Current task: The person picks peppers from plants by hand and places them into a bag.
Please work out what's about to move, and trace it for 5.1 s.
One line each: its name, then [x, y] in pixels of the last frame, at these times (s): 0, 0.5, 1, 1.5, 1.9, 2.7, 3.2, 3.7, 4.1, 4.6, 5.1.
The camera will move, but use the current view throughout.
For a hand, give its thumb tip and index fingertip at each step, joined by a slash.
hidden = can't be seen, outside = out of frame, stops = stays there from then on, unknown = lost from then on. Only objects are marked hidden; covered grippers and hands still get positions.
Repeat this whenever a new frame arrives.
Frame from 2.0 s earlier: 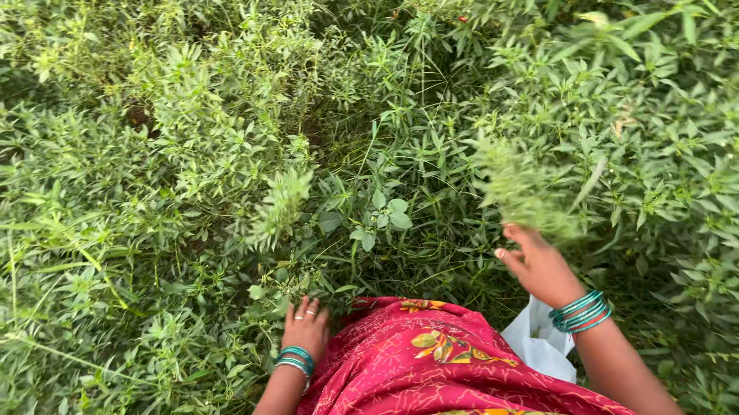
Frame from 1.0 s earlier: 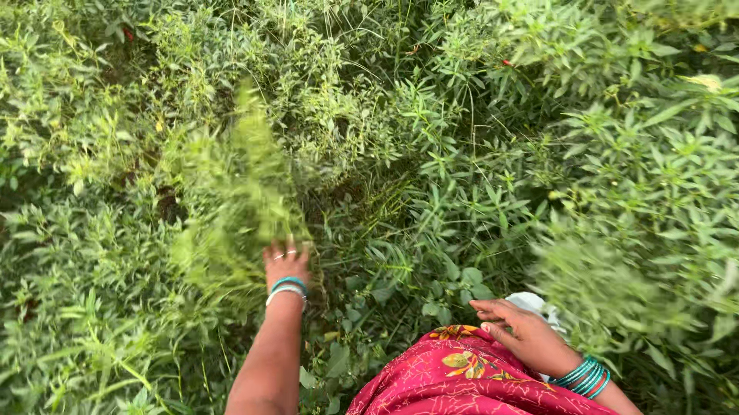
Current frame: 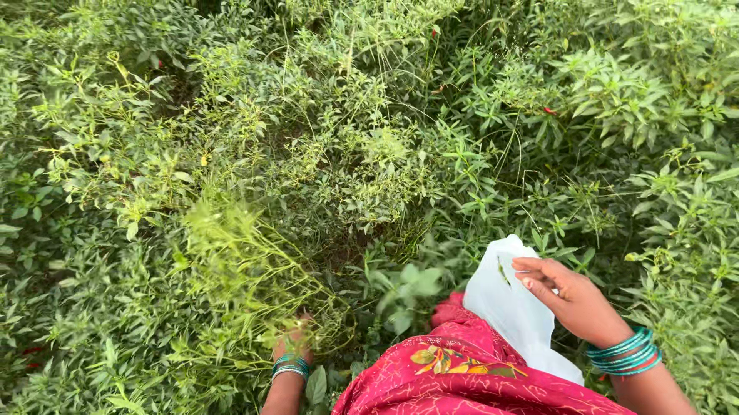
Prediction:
left hand: [309, 341]/[308, 315] [310, 350]/[312, 323] [296, 351]/[297, 327] [327, 349]/[324, 330] [339, 352]/[335, 337] [342, 339]/[338, 335] [361, 284]/[333, 294] [295, 213]/[266, 217] [308, 207]/[310, 210] [322, 237]/[296, 220] [273, 323]/[266, 321]
right hand: [528, 286]/[518, 264] [510, 280]/[499, 262] [532, 269]/[523, 254] [516, 259]/[505, 245] [524, 258]/[512, 244] [503, 254]/[493, 241] [461, 247]/[452, 234] [422, 246]/[414, 235] [351, 259]/[344, 248] [355, 234]/[334, 223] [385, 224]/[367, 215]

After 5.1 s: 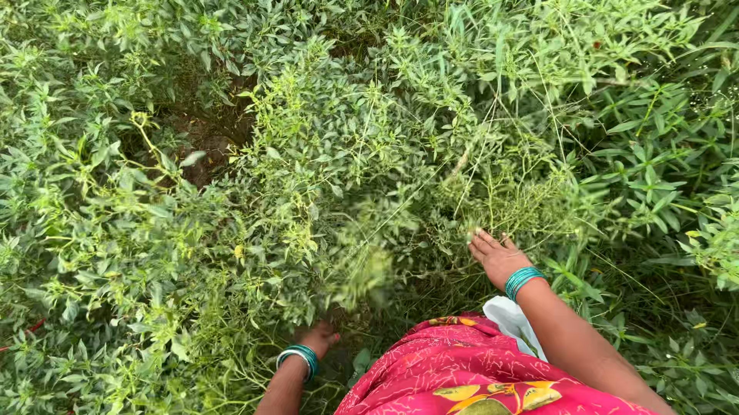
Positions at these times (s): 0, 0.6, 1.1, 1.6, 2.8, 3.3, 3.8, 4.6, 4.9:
small bunch of green peppers: hidden hidden hidden hidden hidden hidden [490, 225] [629, 272] [631, 278]
left hand: [345, 334]/[336, 326] [314, 306]/[300, 308] [292, 273]/[283, 282] [320, 234]/[317, 243] [313, 233]/[328, 232] [313, 235]/[328, 235] [306, 260]/[315, 266] [301, 267]/[309, 277] [305, 269]/[309, 283]
right hand: [490, 260]/[469, 242] [484, 274]/[464, 255] [491, 294]/[471, 274] [495, 311]/[482, 300] [381, 233]/[368, 220] [376, 237]/[376, 237] [488, 203]/[472, 203] [638, 254]/[623, 241] [643, 260]/[629, 248]

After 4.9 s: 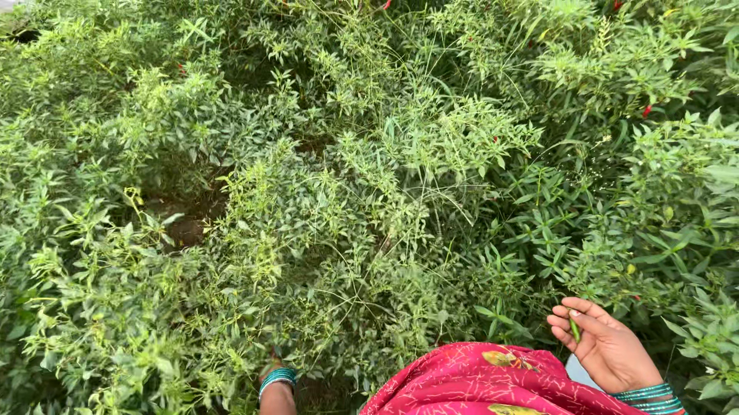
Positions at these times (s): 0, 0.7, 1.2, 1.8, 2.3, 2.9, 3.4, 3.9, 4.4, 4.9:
small bunch of green peppers: [574, 329] [553, 331] hidden hidden hidden hidden hidden hidden hidden hidden
forked pepper plant branch: hidden hidden hidden hidden [250, 265] [279, 241] [276, 243] [293, 230] [318, 227] [340, 229]
left hand: [277, 348]/[281, 364] [289, 354]/[289, 369] [289, 351]/[287, 364] [295, 346]/[294, 355] [276, 316]/[294, 306] [292, 318]/[309, 304] [290, 298]/[299, 284] [319, 298]/[301, 301] [329, 311]/[340, 291] [330, 310]/[323, 291]
right hand: [579, 311]/[567, 301] [555, 314]/[542, 305] [400, 281]/[389, 281] [360, 324]/[351, 325] [368, 339]/[346, 335] [342, 311]/[336, 310] [346, 311]/[349, 301] [364, 312]/[366, 319] [364, 269]/[369, 270] [373, 279]/[370, 261]

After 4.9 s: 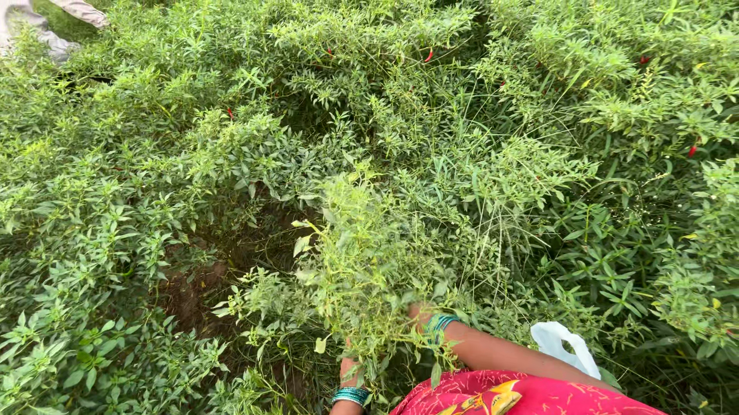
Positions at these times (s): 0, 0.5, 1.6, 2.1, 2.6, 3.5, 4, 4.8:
forked pepper plant branch: [367, 265] [383, 263] [410, 231] [461, 236] [457, 256] [462, 253] [460, 254] [456, 264]
left hand: [359, 350]/[351, 330] [369, 334]/[369, 327] [405, 312]/[388, 299] [435, 331]/[405, 301] [367, 346]/[364, 338] [436, 326]/[436, 325] [437, 336]/[437, 330] [358, 334]/[364, 331]
right hand: [403, 317]/[398, 298] [442, 323]/[437, 311] [469, 279]/[465, 292] [439, 295]/[439, 291] [459, 288]/[472, 293] [462, 301]/[448, 291] [457, 305]/[448, 298] [461, 301]/[457, 296]

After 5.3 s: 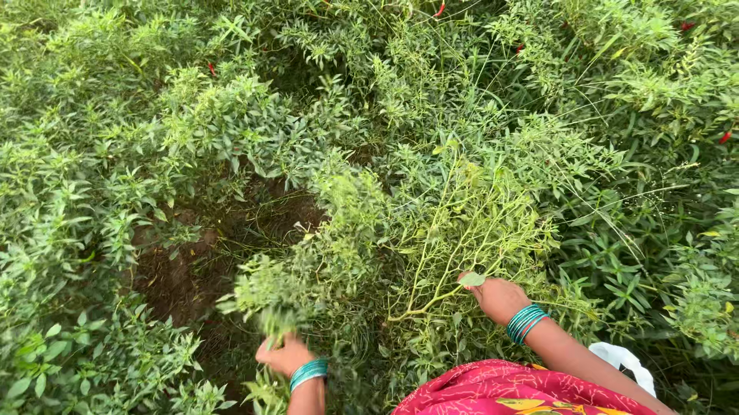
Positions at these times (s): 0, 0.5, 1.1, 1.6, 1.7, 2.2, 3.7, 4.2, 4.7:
white plastic bag: [621, 364] [621, 364] [621, 364] [621, 364] [621, 364] [621, 364] [621, 364] [621, 364] [596, 407]
small bunch of green peppers: hidden hidden hidden hidden hidden hidden [498, 355] [548, 342] outside
green pepper: hidden hidden [257, 317] hidden hidden hidden [451, 350] [541, 337] outside
forked pepper plant branch: [468, 242] [465, 240] [465, 243] [471, 248] [473, 249] [488, 250] hidden hidden hidden
left hand: [286, 337]/[272, 340] [314, 318]/[308, 327] [235, 278]/[255, 298] [313, 269]/[320, 269] [332, 268]/[337, 270] [364, 302]/[373, 301] [430, 321]/[454, 324] [534, 328]/[534, 311] outside
right hand: [468, 286]/[472, 286] [465, 287]/[465, 281] [462, 290]/[453, 281] [470, 296]/[458, 283] [471, 297]/[461, 285] [485, 297]/[498, 306] [479, 328]/[468, 333] [532, 341]/[528, 329] [709, 402]/[691, 400]

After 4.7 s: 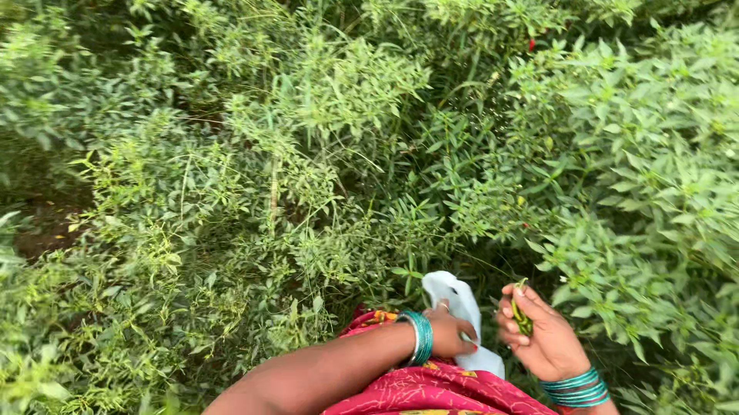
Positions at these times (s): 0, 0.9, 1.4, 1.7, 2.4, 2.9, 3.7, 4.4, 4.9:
white plastic bag: [460, 320] [487, 316] [432, 332] stops
left hand: [472, 353]/[474, 341] [484, 312]/[516, 287] [411, 295]/[420, 277] [287, 280]/[285, 274] [245, 276]/[245, 283] [253, 284]/[251, 289] [286, 312]/[289, 294] [304, 288]/[299, 271] [219, 293]/[215, 288]
right hand: [520, 293]/[508, 295] [485, 317]/[479, 308] [467, 329]/[463, 308] [472, 330]/[466, 316] [467, 313]/[462, 300] [436, 295]/[439, 255] [418, 250]/[415, 246] [311, 331]/[293, 320] [352, 308]/[348, 303]

